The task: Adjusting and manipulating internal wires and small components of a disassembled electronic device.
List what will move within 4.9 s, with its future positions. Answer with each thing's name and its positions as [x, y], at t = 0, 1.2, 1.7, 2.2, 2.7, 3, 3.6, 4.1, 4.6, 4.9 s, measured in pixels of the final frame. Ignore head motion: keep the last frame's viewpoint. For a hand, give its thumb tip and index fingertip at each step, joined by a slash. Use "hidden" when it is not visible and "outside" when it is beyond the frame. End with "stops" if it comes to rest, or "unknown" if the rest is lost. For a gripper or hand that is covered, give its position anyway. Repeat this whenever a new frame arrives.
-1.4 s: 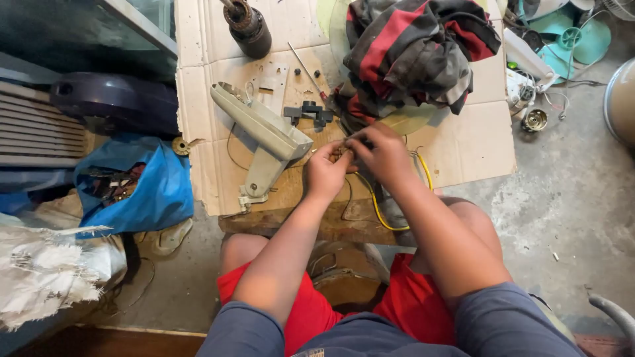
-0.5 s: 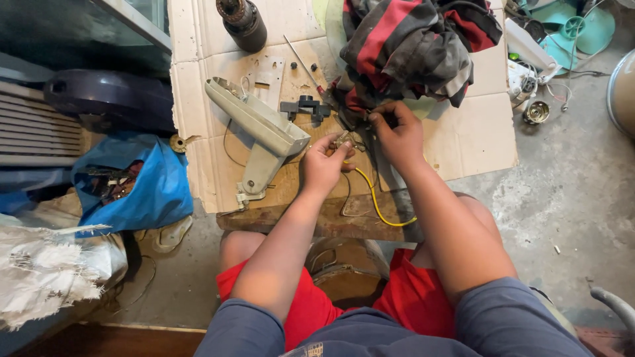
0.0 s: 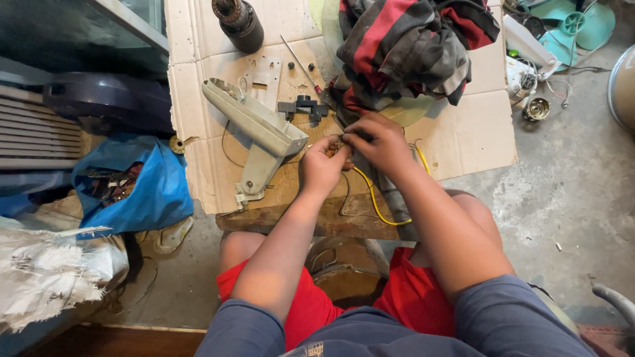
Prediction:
small dark strip of sandpaper: [343, 137] [344, 134] [363, 119] [347, 132] [347, 132] [347, 133] [347, 131] [355, 120] [342, 135] [341, 136]
right hand: [350, 137]/[350, 132] [347, 136]/[348, 132] [363, 120]/[367, 117] [351, 137]/[350, 132] [353, 138]/[352, 132] [353, 138]/[353, 135] [353, 135]/[350, 131] [360, 123]/[359, 119] [350, 138]/[348, 132] [348, 139]/[349, 133]

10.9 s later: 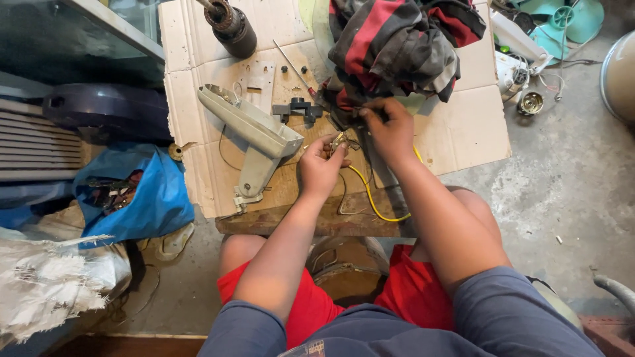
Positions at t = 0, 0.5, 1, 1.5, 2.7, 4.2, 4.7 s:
small dark strip of sandpaper: [360, 111] [359, 111] [357, 112] [353, 117] [339, 137] [339, 138] [338, 143]
right hand: [364, 114]/[366, 110] [363, 113]/[367, 109] [361, 113]/[366, 109] [356, 118]/[357, 113] [341, 139]/[343, 134] [340, 137]/[339, 133] [337, 143]/[337, 140]

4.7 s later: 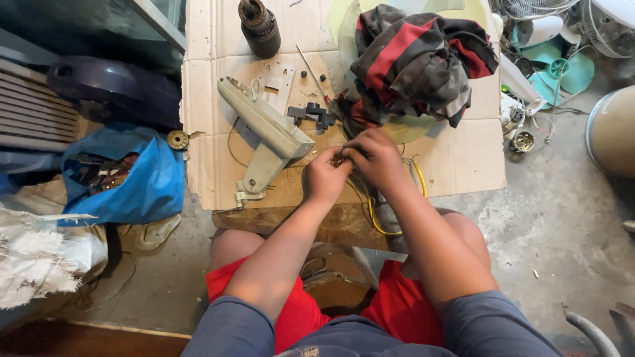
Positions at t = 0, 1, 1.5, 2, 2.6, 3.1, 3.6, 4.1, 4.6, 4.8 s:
small brass switch with wires: [339, 159] [339, 156] [339, 155] [340, 157] [347, 152] [343, 150] [344, 150] [343, 149] stops
small dark strip of sandpaper: [346, 150] [350, 143] [348, 143] [347, 147] [367, 128] [380, 119] [374, 121] [373, 132] [388, 125] [390, 125]
left hand: [346, 158]/[346, 151] [350, 159]/[347, 152] [348, 158]/[348, 150] [349, 159]/[348, 152] [352, 157]/[347, 149] [350, 155]/[343, 142] [350, 154]/[342, 141] [350, 153]/[343, 140] [339, 149]/[335, 138] [338, 151]/[338, 136]
right hand: [345, 150]/[346, 147] [352, 143]/[354, 139] [349, 144]/[352, 141] [346, 147]/[349, 144] [367, 130]/[371, 127] [381, 121]/[386, 118] [374, 124]/[380, 120] [369, 132]/[370, 123] [376, 126]/[385, 116] [377, 125]/[386, 116]

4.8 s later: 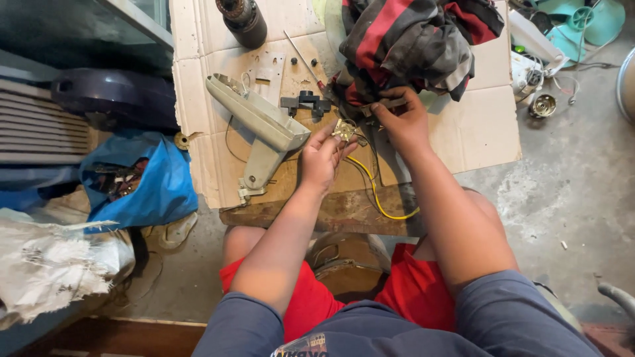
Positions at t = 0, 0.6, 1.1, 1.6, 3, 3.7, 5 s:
small brass switch with wires: [344, 130] [345, 135] [340, 142] [342, 141] [343, 143] [344, 143] [344, 138]
small dark strip of sandpaper: [389, 104] [379, 106] [357, 126] [358, 125] [354, 128] [353, 129] [359, 119]
left hand: [337, 137]/[336, 121] [348, 140]/[341, 126] [350, 145]/[348, 133] [350, 143]/[346, 128] [354, 143]/[351, 134] [353, 142]/[348, 136] [350, 142]/[344, 128]
right hand: [375, 106]/[384, 95] [371, 111]/[377, 100] [350, 133]/[352, 120] [349, 130]/[349, 121] [352, 126]/[355, 124] [350, 130]/[355, 126] [361, 120]/[362, 116]

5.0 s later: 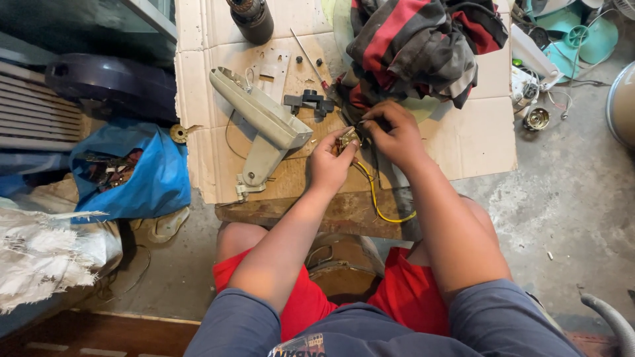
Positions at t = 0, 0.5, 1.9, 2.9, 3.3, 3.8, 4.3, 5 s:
small dark strip of sandpaper: [364, 122] [358, 130] [352, 136] [360, 129] [355, 135] [357, 131] stops
right hand: [365, 123]/[367, 119] [359, 128]/[359, 125] [350, 133]/[354, 131] [359, 128]/[362, 123] [355, 135]/[358, 131] [357, 131]/[362, 128] stops

